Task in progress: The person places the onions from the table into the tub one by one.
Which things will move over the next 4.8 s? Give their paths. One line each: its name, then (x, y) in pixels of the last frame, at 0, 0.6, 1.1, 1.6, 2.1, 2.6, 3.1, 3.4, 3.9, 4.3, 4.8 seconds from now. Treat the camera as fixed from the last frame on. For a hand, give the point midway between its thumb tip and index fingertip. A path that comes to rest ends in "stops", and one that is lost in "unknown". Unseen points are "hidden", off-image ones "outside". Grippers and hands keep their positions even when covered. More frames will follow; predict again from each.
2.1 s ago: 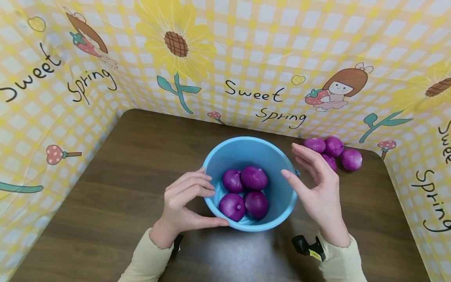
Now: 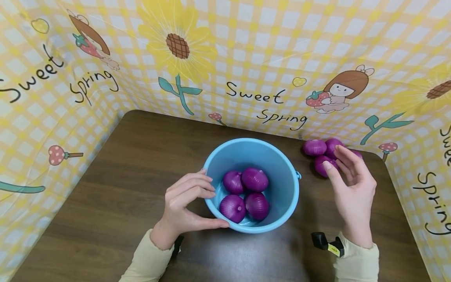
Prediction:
right hand: (322, 154) (326, 154) (327, 151) (332, 146) (333, 144) (328, 152) (325, 160) (323, 162) stops

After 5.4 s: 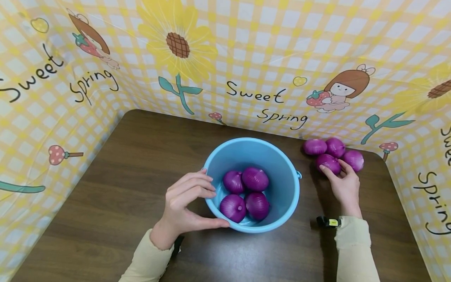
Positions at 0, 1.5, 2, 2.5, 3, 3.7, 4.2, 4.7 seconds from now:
purple onion: (328, 165) (332, 160) (332, 156) (331, 154) (330, 152) (325, 151) (320, 151) (318, 151)
right hand: (323, 161) (326, 157) (326, 154) (325, 151) (324, 151) (319, 151) (314, 151) (311, 152)

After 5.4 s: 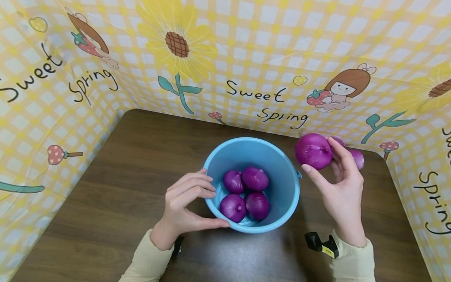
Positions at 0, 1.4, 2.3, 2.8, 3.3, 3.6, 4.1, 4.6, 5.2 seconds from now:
purple onion: (314, 151) (301, 156) (284, 159) (274, 163) (266, 167) (226, 188) stops
right hand: (308, 152) (295, 158) (279, 161) (268, 164) (260, 168) (250, 170) (255, 168) (262, 165) (272, 163)

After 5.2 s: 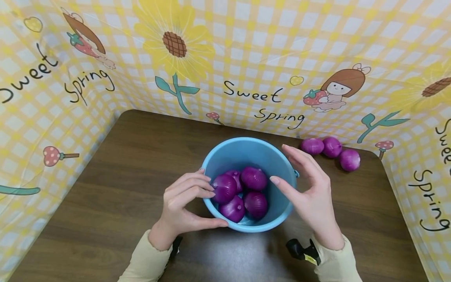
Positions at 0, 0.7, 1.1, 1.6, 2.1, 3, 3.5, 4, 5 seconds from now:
right hand: (270, 162) (286, 161) (290, 160) (294, 160) (294, 160) (303, 157) (312, 153) (319, 152) (338, 154)

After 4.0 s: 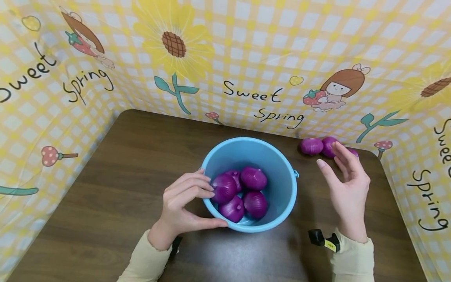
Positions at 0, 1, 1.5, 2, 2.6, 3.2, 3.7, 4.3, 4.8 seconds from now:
purple onion with pale patch: (350, 157) (350, 157) (350, 157) (350, 157) (350, 160) (349, 160) (351, 162) (346, 165) (344, 166)
right hand: (318, 152) (338, 154) (338, 154) (339, 153) (341, 156) (340, 158) (341, 159) (337, 161) (335, 163)

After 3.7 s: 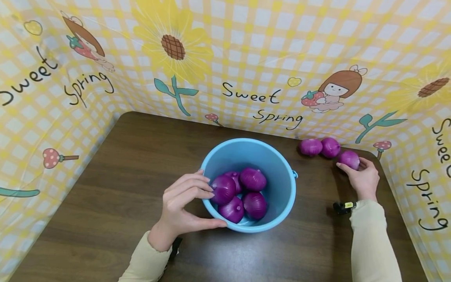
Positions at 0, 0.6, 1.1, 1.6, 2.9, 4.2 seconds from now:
purple onion with pale patch: (349, 161) (344, 164) (342, 165) (338, 165) (328, 162) (322, 158)
right hand: (340, 159) (336, 162) (334, 163) (331, 163) (321, 161) (315, 155)

